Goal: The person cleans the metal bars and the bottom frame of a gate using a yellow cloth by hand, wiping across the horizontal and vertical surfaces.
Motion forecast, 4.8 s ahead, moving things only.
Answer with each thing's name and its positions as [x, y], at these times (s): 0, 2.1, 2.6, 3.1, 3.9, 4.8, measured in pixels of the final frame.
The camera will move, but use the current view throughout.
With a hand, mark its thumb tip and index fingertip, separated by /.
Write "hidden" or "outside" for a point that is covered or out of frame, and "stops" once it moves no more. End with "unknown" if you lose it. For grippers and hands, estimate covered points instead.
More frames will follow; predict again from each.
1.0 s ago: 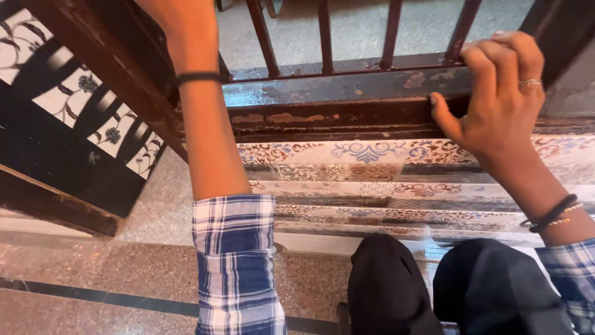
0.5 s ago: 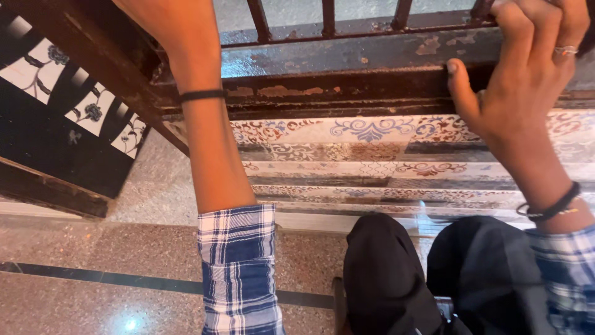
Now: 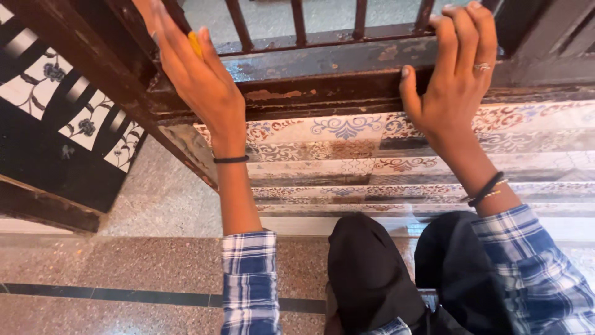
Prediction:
yellow cloth: [195, 43] outside [495, 27] [492, 18] [394, 57] [499, 52]
right hand: [406, 65]/[436, 21] outside [497, 55]/[501, 36] [483, 66]/[486, 55] [392, 91]/[401, 43] [492, 78]/[493, 67]

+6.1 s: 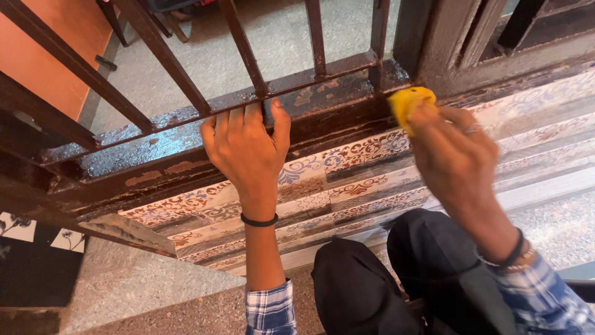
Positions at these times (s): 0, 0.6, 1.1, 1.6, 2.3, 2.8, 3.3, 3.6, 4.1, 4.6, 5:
yellow cloth: [411, 105] [331, 94] [398, 82] [396, 69] [360, 65] [347, 65] [318, 64] [319, 72] [238, 51] [256, 84] [259, 73]
left hand: [272, 99]/[258, 104] [276, 101]/[260, 104] [276, 100]/[261, 102] [273, 101]/[259, 105] [271, 101]/[259, 106] [273, 101]/[259, 107] [274, 103]/[258, 106] [275, 104]/[257, 107] [277, 109]/[254, 106] [262, 135]/[257, 127] [262, 90]/[233, 76]
right hand: [417, 124]/[419, 117] [312, 135]/[296, 104] [404, 107]/[405, 91] [393, 106]/[394, 76] [355, 101]/[358, 76] [342, 92]/[345, 81] [322, 90]/[316, 71] [327, 100]/[324, 87] [234, 122]/[251, 67] [243, 160]/[260, 92] [255, 123]/[254, 92]

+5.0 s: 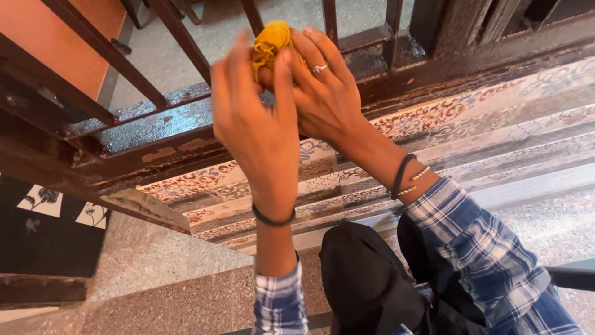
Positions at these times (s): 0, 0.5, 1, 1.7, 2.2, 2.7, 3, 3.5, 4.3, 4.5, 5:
yellow cloth: [271, 45] [241, 62] [210, 80] [231, 108] [265, 96] outside [566, 3] [573, 159] outside outside [532, 23]
left hand: [273, 60]/[247, 46] [190, 23]/[169, 17] [206, 82]/[189, 70] [268, 109]/[249, 96] [281, 113]/[286, 83] outside [561, 25]/outside [579, 163]/[570, 145] outside outside outside
right hand: [267, 97]/[266, 66] [284, 93]/[255, 67] [281, 94]/[269, 66] [293, 140]/[283, 89] [403, 222]/[395, 208] [418, 211]/[414, 201] [414, 213]/[412, 203] [502, 196]/[543, 174] [580, 53]/outside outside [527, 34]/[545, 15]

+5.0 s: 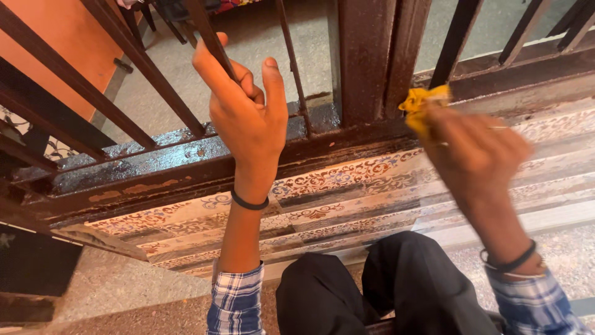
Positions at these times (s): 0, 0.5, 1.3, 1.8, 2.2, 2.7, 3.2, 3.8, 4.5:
yellow cloth: [424, 108] [460, 98] outside [509, 59] [428, 69] [428, 61] [438, 93] [381, 212] [301, 127]
left hand: [263, 60]/[223, 40] [260, 60]/[220, 41] [270, 65]/[218, 38] [263, 64]/[215, 42] [268, 66]/[217, 40] [272, 70]/[215, 42] [280, 86]/[212, 57] [383, 230]/[373, 211] [317, 149]/[299, 134]
right hand: [422, 116]/[432, 104] [468, 102]/[480, 98] [568, 95]/[584, 62] [561, 83]/[589, 56] [412, 132]/[447, 92] [401, 129]/[434, 90] [420, 122]/[445, 98] [385, 233]/[386, 222] [388, 238]/[384, 224]

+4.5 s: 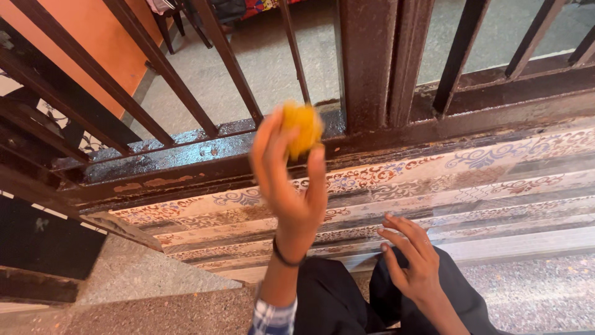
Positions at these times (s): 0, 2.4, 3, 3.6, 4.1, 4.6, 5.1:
yellow cloth: [300, 128] [381, 21] [377, 63] [360, 109] [293, 80] [290, 46] [319, 27]
left hand: [315, 150]/[298, 134] [447, 28]/outside [452, 54]/outside [418, 87]/[408, 62] [317, 70]/[289, 67] outside/[292, 17] outside
right hand: [384, 242]/[381, 228] outside/[466, 33] outside/[469, 31] outside/[469, 31] outside/[475, 27] outside/[459, 36] [446, 4]/[458, 42]

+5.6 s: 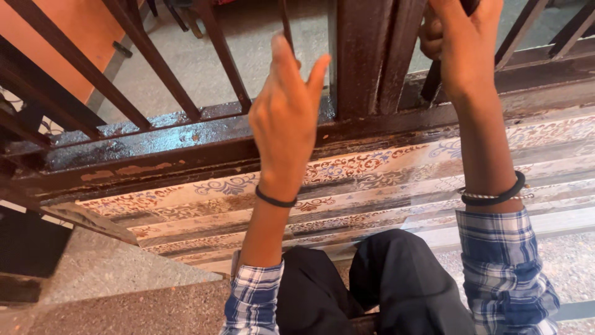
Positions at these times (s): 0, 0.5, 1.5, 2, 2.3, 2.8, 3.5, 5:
yellow cloth: hidden hidden [238, 49] [235, 75] [181, 153] [193, 150] [204, 146] [297, 133]
left hand: [322, 55]/[280, 32] outside [216, 5]/[239, 44] [239, 59]/[224, 39] [184, 131]/[161, 100] [135, 34]/[109, 2] [205, 150]/[195, 142] [293, 150]/[298, 139]
right hand: outside/[451, 16] outside/[451, 14] outside/[457, 30] outside/[460, 25] outside/[459, 31] [450, 1]/[466, 35] [456, 4]/[468, 36] unknown

